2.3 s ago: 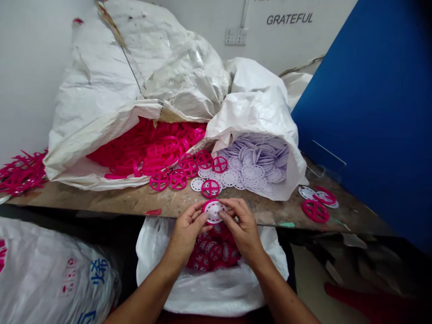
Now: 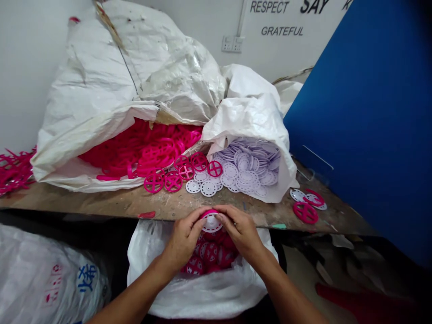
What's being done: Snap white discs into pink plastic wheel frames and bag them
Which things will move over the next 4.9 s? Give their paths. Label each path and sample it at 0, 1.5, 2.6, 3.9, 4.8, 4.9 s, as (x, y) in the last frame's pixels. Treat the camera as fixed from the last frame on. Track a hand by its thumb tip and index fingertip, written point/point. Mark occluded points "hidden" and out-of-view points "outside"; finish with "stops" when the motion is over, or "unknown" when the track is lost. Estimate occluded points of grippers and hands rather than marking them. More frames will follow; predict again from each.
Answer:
white perforated disc: (212, 223) (207, 268) (207, 268) hidden hidden hidden
pink wheel frame: (172, 182) (171, 180) (201, 207) hidden hidden hidden
white perforated disc: (209, 188) (205, 188) (202, 216) hidden hidden hidden
pink wheel frame: (153, 183) (153, 183) (153, 183) (153, 181) (194, 208) (197, 209)
white perforated disc: (193, 186) (193, 186) (193, 186) (192, 184) (198, 218) (200, 215)
left hand: (207, 217)/(212, 208) (172, 185)/(173, 174) (200, 212)/(204, 203) (157, 184)/(151, 176) (195, 212)/(198, 205) (199, 218)/(199, 206)
right hand: (219, 215)/(212, 209) (206, 195)/(205, 183) (212, 209)/(204, 202) (192, 190)/(192, 182) (206, 208)/(199, 205) (209, 208)/(203, 205)

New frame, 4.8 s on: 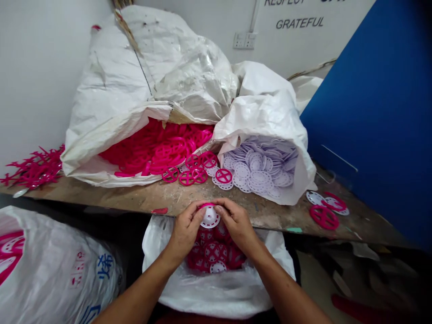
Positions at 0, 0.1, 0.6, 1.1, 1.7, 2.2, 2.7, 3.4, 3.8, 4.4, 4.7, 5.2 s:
pink wheel frame: (207, 206) (210, 208) (213, 229) hidden hidden hidden hidden hidden hidden hidden hidden hidden
white perforated disc: (209, 217) (211, 214) (214, 234) hidden hidden hidden hidden hidden hidden hidden hidden hidden
pink wheel frame: (223, 176) (223, 176) (223, 176) (223, 174) (213, 202) (225, 211) (222, 215) (230, 233) hidden hidden hidden hidden
white perforated disc: hidden hidden hidden hidden (218, 202) (224, 220) (221, 219) (228, 237) hidden hidden hidden hidden
pink wheel frame: (199, 176) (199, 176) (199, 176) (199, 176) (199, 176) (199, 176) (199, 176) (199, 176) (199, 176) (208, 192) (215, 210) (219, 212)
white perforated disc: hidden hidden hidden hidden hidden hidden hidden hidden hidden (247, 188) (220, 212) (220, 217)
left hand: (207, 211)/(210, 204) (210, 217)/(210, 205) (213, 241)/(215, 230) (222, 182)/(225, 181) (211, 203)/(213, 198) (219, 216)/(221, 205) (218, 220)/(216, 215) (225, 239)/(224, 229) (199, 192)/(201, 186) (207, 192)/(207, 189) (217, 208)/(220, 201) (220, 219)/(221, 208)
right hand: (217, 207)/(210, 204) (220, 208)/(215, 204) (226, 217)/(223, 211) (240, 177)/(240, 166) (231, 213)/(222, 212) (232, 208)/(224, 208) (232, 216)/(227, 208) (227, 231)/(225, 231) (260, 180)/(259, 176) (253, 186)/(254, 185) (230, 208)/(225, 202) (230, 210)/(227, 207)

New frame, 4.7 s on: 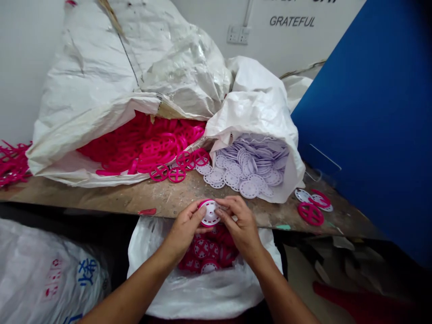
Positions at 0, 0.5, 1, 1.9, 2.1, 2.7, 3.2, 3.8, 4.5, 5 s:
pink wheel frame: (206, 210) (210, 212) (211, 237) hidden hidden hidden hidden hidden hidden hidden
white perforated disc: (211, 212) (211, 217) (213, 239) hidden hidden hidden hidden hidden hidden hidden
pink wheel frame: (176, 176) (176, 176) (176, 176) (182, 183) (184, 190) (184, 206) (203, 210) (211, 218) hidden hidden
white perforated disc: hidden hidden hidden (238, 197) (218, 205) (200, 206) (204, 215) (207, 220) (190, 257) (190, 257)
pink wheel frame: (159, 174) (159, 174) (159, 174) (159, 174) (159, 174) (159, 174) (159, 174) (159, 174) (162, 174) (179, 190)
white perforated disc: hidden hidden hidden hidden (241, 190) (241, 190) (241, 190) (241, 190) (235, 193) (251, 187)
left hand: (208, 208)/(211, 201) (211, 220)/(212, 208) (202, 228)/(206, 216) (177, 184)/(183, 171) (177, 189)/(184, 178) (178, 202)/(180, 200) (203, 209)/(205, 201) (211, 227)/(209, 216) (159, 175)/(158, 166) (180, 192)/(180, 176)
right hand: (220, 208)/(216, 201) (221, 209)/(218, 207) (235, 205)/(232, 197) (244, 197)/(246, 196) (227, 205)/(229, 206) (209, 206)/(211, 207) (217, 212)/(211, 204) (215, 228)/(215, 214) (234, 195)/(233, 189) (258, 192)/(256, 182)

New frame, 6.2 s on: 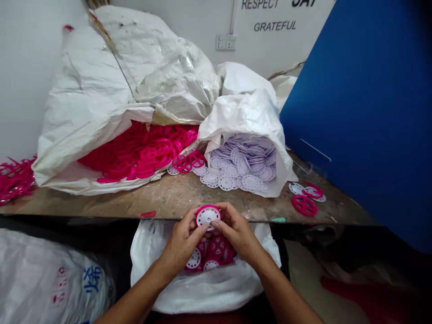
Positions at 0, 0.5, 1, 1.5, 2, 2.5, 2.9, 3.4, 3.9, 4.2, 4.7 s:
pink wheel frame: (182, 164) (182, 164) (184, 178) (199, 212) (206, 206) (208, 215) hidden hidden hidden hidden hidden
white perforated disc: hidden hidden (232, 191) (212, 205) (208, 216) (207, 220) (203, 236) (197, 260) stops
pink wheel frame: hidden hidden (196, 159) (196, 159) (196, 159) (196, 159) (196, 159) (197, 166) (202, 214) (208, 220) (215, 216)
white perforated disc: hidden hidden hidden hidden hidden hidden (232, 181) (234, 184) (213, 212) (214, 225) (215, 219)
left hand: (208, 225)/(208, 212) (178, 177)/(180, 168) (178, 178)/(182, 175) (195, 209)/(193, 196) (203, 209)/(208, 203) (209, 223)/(208, 211) (194, 185)/(196, 176) (197, 170)/(197, 165) (201, 212)/(205, 206) (205, 225)/(211, 214) (212, 224)/(213, 216)
right hand: (213, 220)/(211, 210) (226, 184)/(227, 175) (233, 185)/(232, 185) (217, 202)/(219, 201) (216, 208)/(209, 202) (213, 225)/(211, 210) (234, 181)/(235, 172) (235, 180)/(237, 180) (224, 223)/(212, 222) (220, 221)/(211, 214) (219, 223)/(217, 214)

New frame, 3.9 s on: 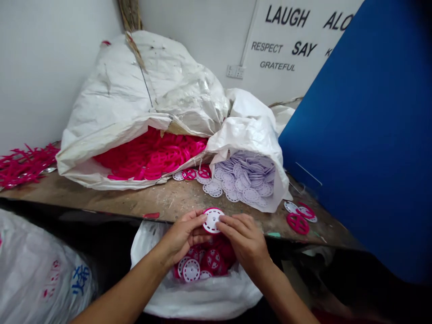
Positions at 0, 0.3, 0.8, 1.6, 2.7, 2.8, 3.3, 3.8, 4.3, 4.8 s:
pink wheel frame: (209, 219) (215, 225) (220, 222) hidden hidden hidden hidden hidden hidden hidden
white perforated disc: (214, 221) (215, 232) (214, 228) (192, 269) stops
pink wheel frame: (189, 174) (189, 174) (189, 174) (192, 173) (213, 210) (213, 211) (214, 220) hidden hidden hidden
white perforated disc: hidden hidden hidden (250, 198) (211, 222) (211, 223) (211, 227) (209, 254) stops
pink wheel frame: (204, 172) (204, 172) (204, 172) (204, 172) (204, 172) (204, 172) (204, 172) (204, 172) (210, 184) (217, 210)
white perforated disc: hidden hidden hidden hidden (253, 200) (253, 200) (253, 200) (250, 202) (250, 198) (225, 206)
left hand: (208, 217)/(211, 213) (212, 229)/(217, 220) (217, 230)/(216, 223) (189, 178)/(192, 177) (214, 212)/(216, 206) (213, 213)/(216, 208) (216, 225)/(215, 219) (203, 182)/(207, 180) (207, 192)/(210, 193) (214, 210)/(211, 198)
right hand: (229, 229)/(218, 226) (226, 227)/(217, 219) (222, 230)/(221, 221) (246, 199)/(247, 190) (221, 210)/(214, 203) (221, 211)/(213, 207) (220, 227)/(218, 215) (248, 209)/(246, 202) (257, 200)/(256, 197) (231, 204)/(230, 206)

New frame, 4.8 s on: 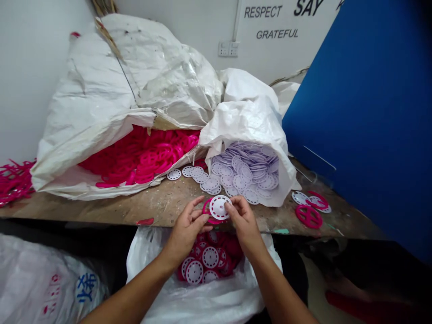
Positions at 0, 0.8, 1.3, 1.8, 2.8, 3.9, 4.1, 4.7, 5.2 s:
white perforated disc: (220, 207) (214, 224) (208, 259) (208, 259) (208, 259) hidden hidden hidden hidden
pink wheel frame: hidden hidden hidden hidden (209, 201) (212, 225) (207, 244) hidden hidden
white perforated disc: hidden hidden (249, 194) (252, 199) (234, 201) (212, 228) (208, 247) (205, 270) (205, 270)
pink wheel frame: hidden hidden hidden hidden (86, 219) (86, 219) (86, 219) (127, 211) (128, 214)
bunch of pink wheel frames: hidden hidden hidden (157, 166) (176, 180) stops
left hand: (208, 213)/(205, 199) (214, 226)/(214, 216) (183, 197)/(186, 187) (156, 164)/(158, 158) (201, 200)/(202, 202) (209, 236)/(210, 224) (161, 231)/(163, 216) (123, 214)/(126, 207) (132, 210)/(129, 206)
right hand: (227, 205)/(227, 206) (221, 223)/(220, 216) (248, 200)/(248, 191) (248, 201)/(250, 193) (241, 205)/(241, 196) (214, 234)/(214, 221) (216, 244)/(216, 225) (248, 193)/(243, 189) (244, 188)/(239, 182)

